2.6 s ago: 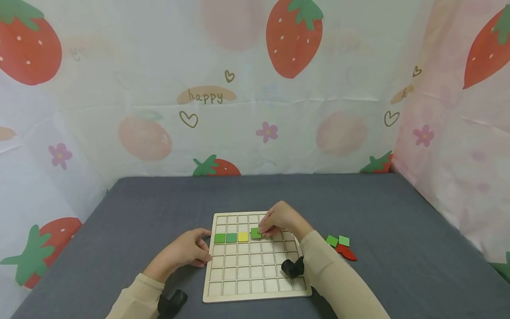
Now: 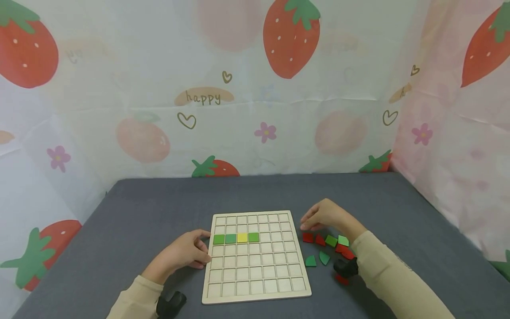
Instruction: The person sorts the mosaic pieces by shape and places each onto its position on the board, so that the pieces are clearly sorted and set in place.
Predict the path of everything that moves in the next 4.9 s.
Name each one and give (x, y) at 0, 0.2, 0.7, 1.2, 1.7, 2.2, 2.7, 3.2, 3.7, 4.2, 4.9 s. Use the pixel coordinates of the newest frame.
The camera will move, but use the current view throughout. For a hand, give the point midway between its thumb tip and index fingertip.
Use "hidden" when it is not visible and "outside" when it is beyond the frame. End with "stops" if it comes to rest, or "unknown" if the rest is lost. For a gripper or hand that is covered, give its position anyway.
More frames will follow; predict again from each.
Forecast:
red square tile: (308, 238) (308, 238) (308, 240) (308, 240) (308, 240) (302, 234) (288, 232) (277, 234) (269, 233) (266, 235) (265, 236)
right hand: (295, 221) (297, 222) (299, 229) (301, 234) (302, 232) (296, 226) (284, 225) (274, 226) (267, 226) (264, 227) (263, 228)

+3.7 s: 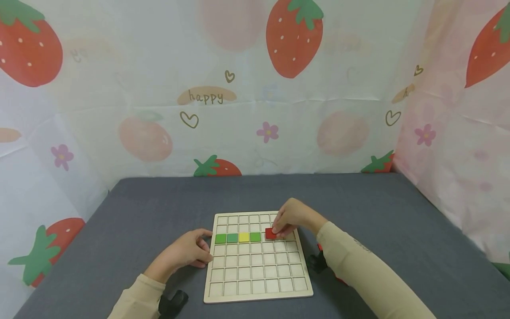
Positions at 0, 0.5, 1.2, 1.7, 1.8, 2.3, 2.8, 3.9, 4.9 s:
right hand: (268, 226) (265, 226) (265, 228) (274, 219) (278, 218) (296, 217) (313, 219) (336, 231) (337, 235)

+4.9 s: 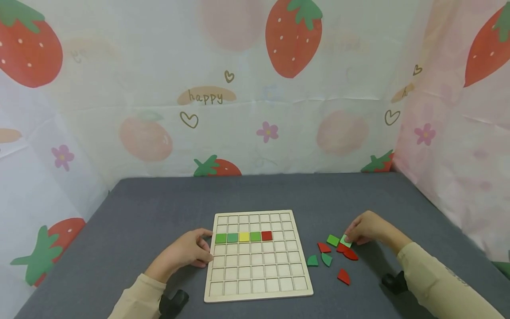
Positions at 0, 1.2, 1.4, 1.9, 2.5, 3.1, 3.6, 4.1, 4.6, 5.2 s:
pale green square tile: (346, 241) (306, 229) (299, 230) (286, 232) (279, 234) stops
right hand: (336, 234) (300, 224) (295, 223) (282, 225) (276, 226) (275, 228) (276, 226) (295, 218) (312, 223) (322, 230)

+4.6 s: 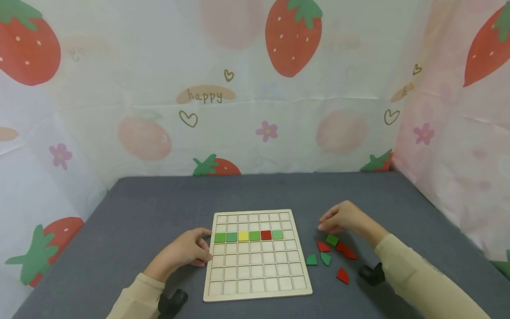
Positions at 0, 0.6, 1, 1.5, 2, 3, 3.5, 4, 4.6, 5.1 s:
green square tile: (332, 240) (332, 240) (331, 241) (331, 240) (330, 239) (303, 233) (294, 233) (289, 233) stops
right hand: (311, 222) (321, 229) (322, 233) (323, 235) (321, 231) (296, 225) (289, 224) (285, 224) stops

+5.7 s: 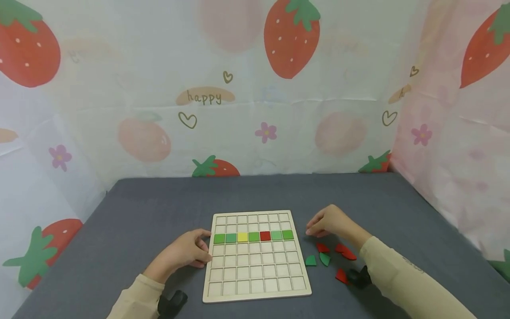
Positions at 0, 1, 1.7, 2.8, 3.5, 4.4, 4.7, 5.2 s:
red quarter-circle tile: (323, 248) (322, 247) (321, 246) (289, 238) (260, 238) (234, 242) (227, 244) (220, 248)
right hand: (300, 227) (311, 240) (312, 241) (281, 229) (255, 230) (234, 234) (227, 235) (221, 239)

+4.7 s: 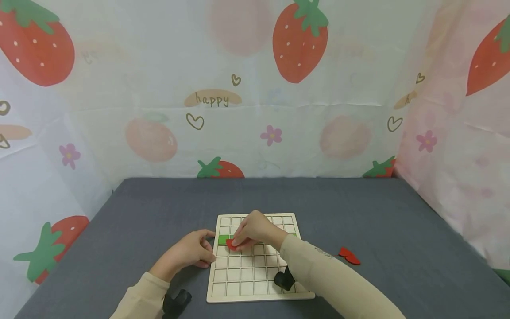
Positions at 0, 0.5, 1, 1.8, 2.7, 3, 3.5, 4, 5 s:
green quarter-circle tile: (314, 264) (314, 264) (314, 264) (314, 264) (314, 264) (314, 264) (314, 265) (315, 265) (307, 251)
right hand: (232, 236) (225, 240) (226, 242) (262, 225) (298, 238) (303, 243) (305, 252) (307, 258) (302, 244)

